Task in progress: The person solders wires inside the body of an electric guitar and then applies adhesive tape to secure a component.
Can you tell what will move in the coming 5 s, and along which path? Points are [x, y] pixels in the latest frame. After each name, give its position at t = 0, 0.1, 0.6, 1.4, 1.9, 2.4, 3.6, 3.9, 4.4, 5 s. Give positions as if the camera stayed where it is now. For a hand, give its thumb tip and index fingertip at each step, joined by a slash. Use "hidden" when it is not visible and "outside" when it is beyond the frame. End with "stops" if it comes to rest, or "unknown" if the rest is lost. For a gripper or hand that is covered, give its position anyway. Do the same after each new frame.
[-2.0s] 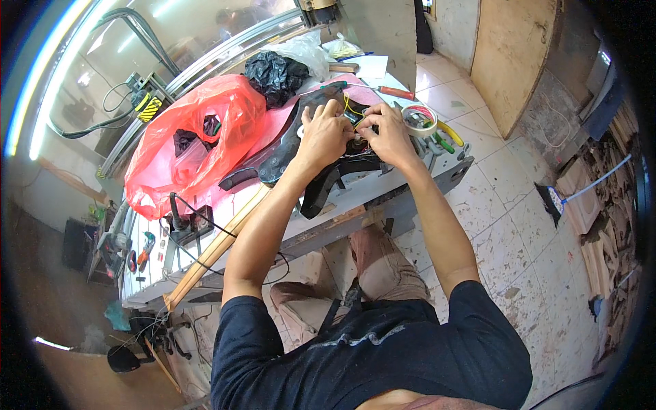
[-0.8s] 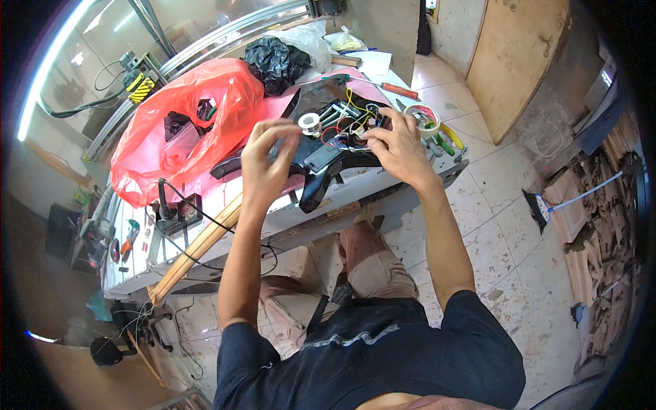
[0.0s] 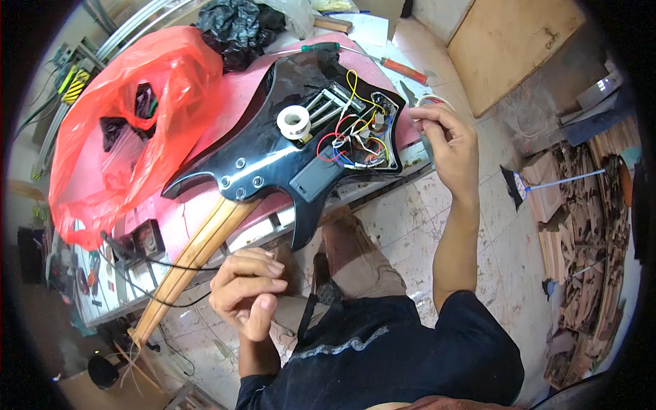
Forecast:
left hand: [275, 295]/[278, 278] [286, 291]/[291, 271] [353, 183]/[350, 169] [385, 169]/[369, 172] [376, 171]/[372, 170] [383, 166]/[376, 167] [371, 170]/[365, 158] [382, 177]/[370, 162] [364, 186]/[358, 166] [348, 200]/[346, 185]
right hand: [430, 120]/[417, 113] [428, 122]/[414, 115] [431, 146]/[418, 145] [413, 137]/[403, 143] [390, 146]/[387, 150] [382, 151]/[387, 159] [389, 144]/[383, 147] [379, 154]/[383, 157] [368, 154]/[370, 159] [374, 152]/[376, 156]

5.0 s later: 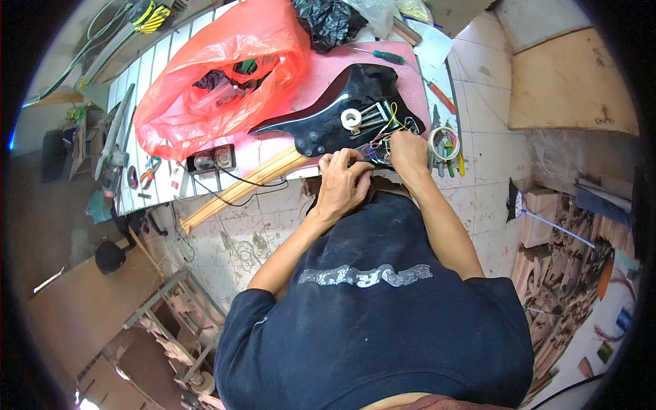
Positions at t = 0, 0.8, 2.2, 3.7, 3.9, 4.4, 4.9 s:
left hand: [369, 176]/[370, 167] [369, 163]/[371, 156] [375, 167]/[371, 158] [375, 140]/[374, 134] [373, 141]/[373, 134] [371, 150]/[373, 142] [387, 158]/[396, 142]
right hand: [398, 145]/[398, 147] [408, 144]/[413, 142] [413, 137]/[417, 137] [402, 149]/[404, 144] [402, 154]/[403, 147] [401, 161]/[398, 154] [401, 164]/[398, 159]

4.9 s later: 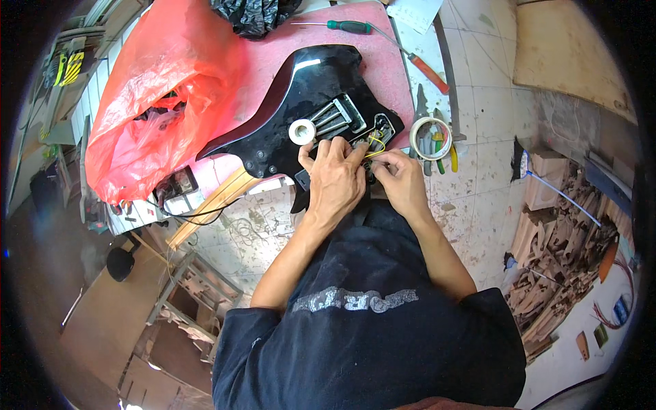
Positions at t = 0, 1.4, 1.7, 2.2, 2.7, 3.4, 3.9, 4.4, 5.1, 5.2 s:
left hand: [355, 165]/[365, 143] [348, 172]/[363, 152] [351, 174]/[361, 153] [305, 154]/[303, 133] [319, 161]/[314, 151] [308, 156]/[305, 147] [309, 151]/[305, 142] [325, 157]/[320, 148] stops
right hand: [375, 166]/[372, 158] [369, 173]/[369, 166] [376, 172]/[377, 159] [383, 156]/[380, 149] [384, 143]/[381, 137] [377, 152]/[375, 147] [369, 153]/[367, 140] [364, 135]/[366, 135] [360, 141]/[367, 137] [373, 135]/[376, 130]

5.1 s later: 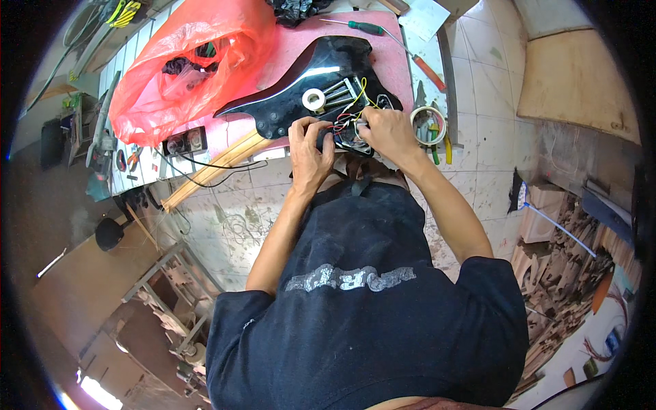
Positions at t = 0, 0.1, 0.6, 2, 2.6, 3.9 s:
left hand: [329, 136]/[327, 126] [327, 136]/[325, 126] [350, 134]/[356, 118] [359, 147]/[355, 140] [365, 150]/[366, 140] [350, 124]/[349, 117]
right hand: [362, 125]/[369, 122] [374, 118]/[378, 117] [381, 138]/[377, 127] [385, 139]/[385, 133] [375, 148]/[377, 138] [381, 120]/[386, 118]

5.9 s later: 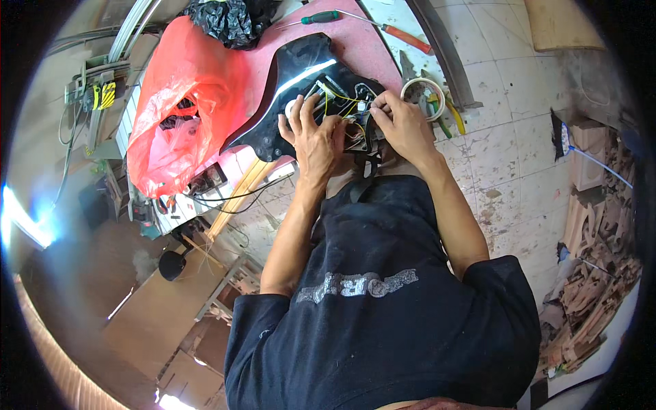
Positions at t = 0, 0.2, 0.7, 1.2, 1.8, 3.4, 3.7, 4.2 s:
black electric guitar: [290, 105] [290, 105] [290, 105] [290, 105] [290, 105] [295, 118] [277, 88] [263, 86]
left hand: [345, 124]/[340, 118] [343, 121]/[336, 119] [340, 120]/[334, 117] [303, 138]/[298, 128] [319, 171]/[308, 167] [257, 146]/[271, 163] [229, 128]/[241, 142] [219, 117]/[229, 133]
right hand: [375, 109]/[378, 106] [373, 110]/[378, 108] [370, 113]/[374, 111] [375, 110]/[380, 107] [374, 92]/[380, 89] outside/[372, 15] outside [302, 74]/[312, 57]

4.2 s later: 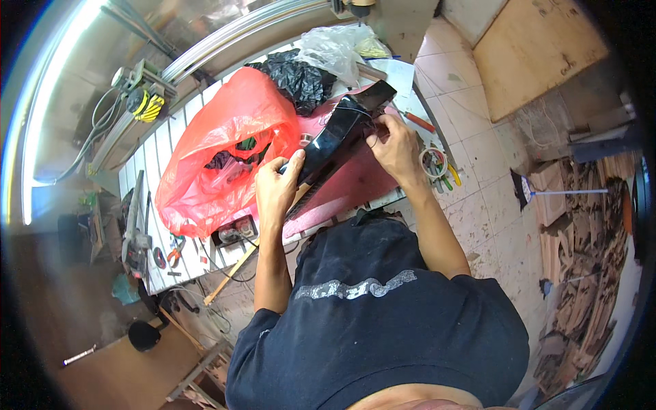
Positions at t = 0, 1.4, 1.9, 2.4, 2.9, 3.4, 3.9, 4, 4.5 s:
roll of masking tape: [434, 163] [434, 163] [428, 161] [392, 135] stops
grey wire stripper pliers: [424, 149] [424, 149] [424, 149] [424, 149] [424, 149] [433, 151] [456, 155] [428, 173] [402, 174]
left hand: [302, 152]/[295, 174] [296, 149]/[295, 144] stops
right hand: [370, 134]/[377, 123] [421, 126]/[422, 127] [437, 161]/[441, 154] [416, 128]/[418, 124] [418, 190]/[437, 160] [436, 169]/[438, 161] [449, 185]/[440, 173] [429, 197]/[418, 190] [404, 214]/[400, 217]

